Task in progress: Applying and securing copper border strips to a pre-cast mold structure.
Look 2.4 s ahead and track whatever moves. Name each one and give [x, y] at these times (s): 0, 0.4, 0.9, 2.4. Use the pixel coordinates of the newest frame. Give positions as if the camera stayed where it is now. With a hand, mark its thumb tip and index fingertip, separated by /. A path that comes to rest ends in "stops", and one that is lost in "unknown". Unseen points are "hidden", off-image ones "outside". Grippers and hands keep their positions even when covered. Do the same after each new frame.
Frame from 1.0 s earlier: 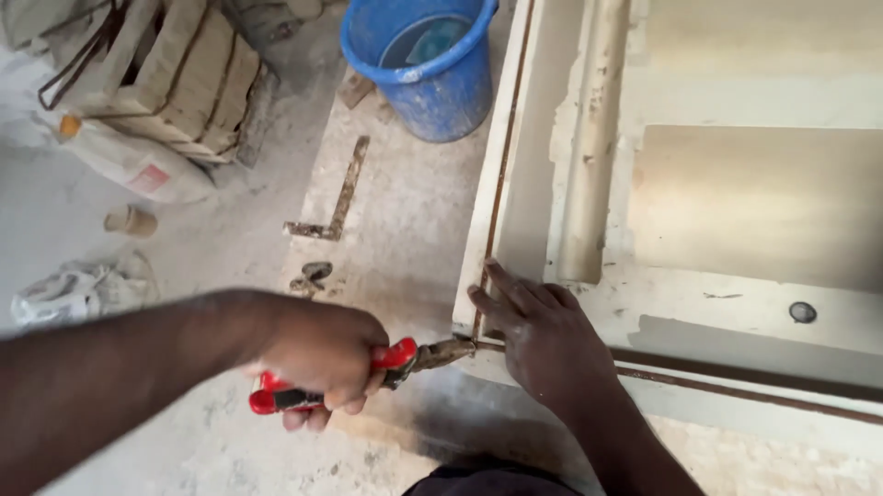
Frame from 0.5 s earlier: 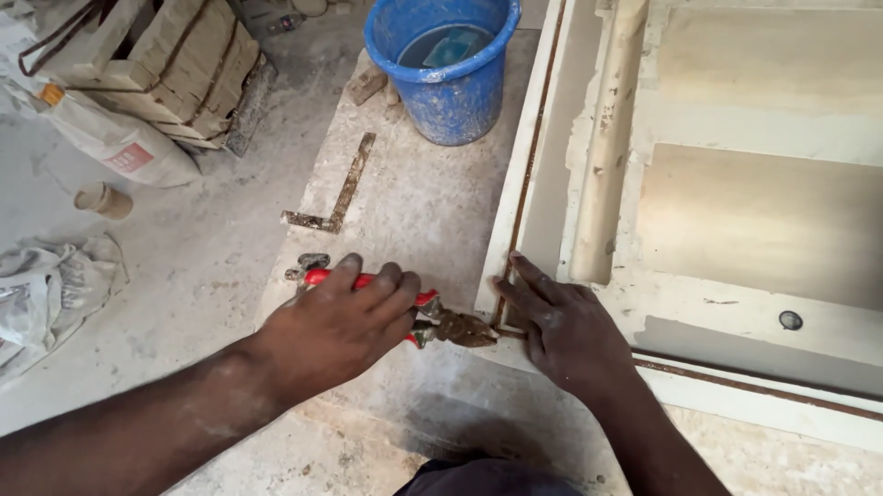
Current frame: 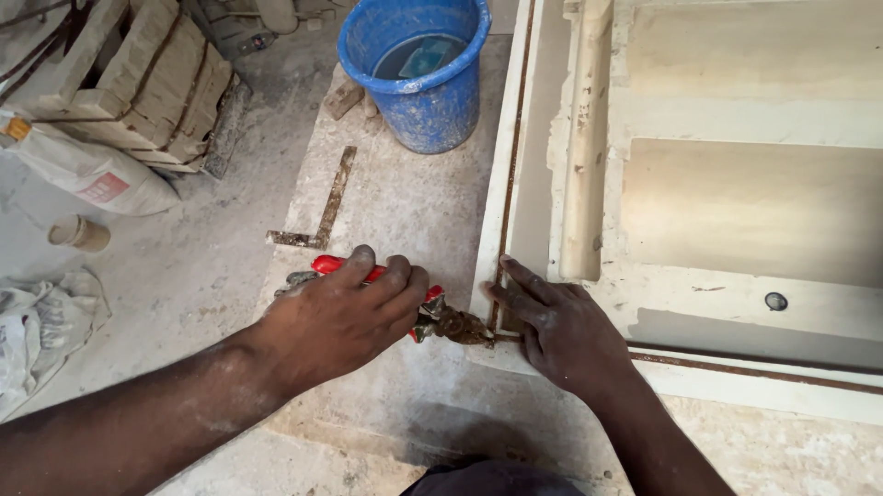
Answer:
red-handled pliers: [414, 309] [423, 313] [442, 324] [415, 357]
left hand: [347, 326]/[407, 295] [394, 330]/[417, 290] [367, 342]/[379, 319] [360, 401]/[398, 362]

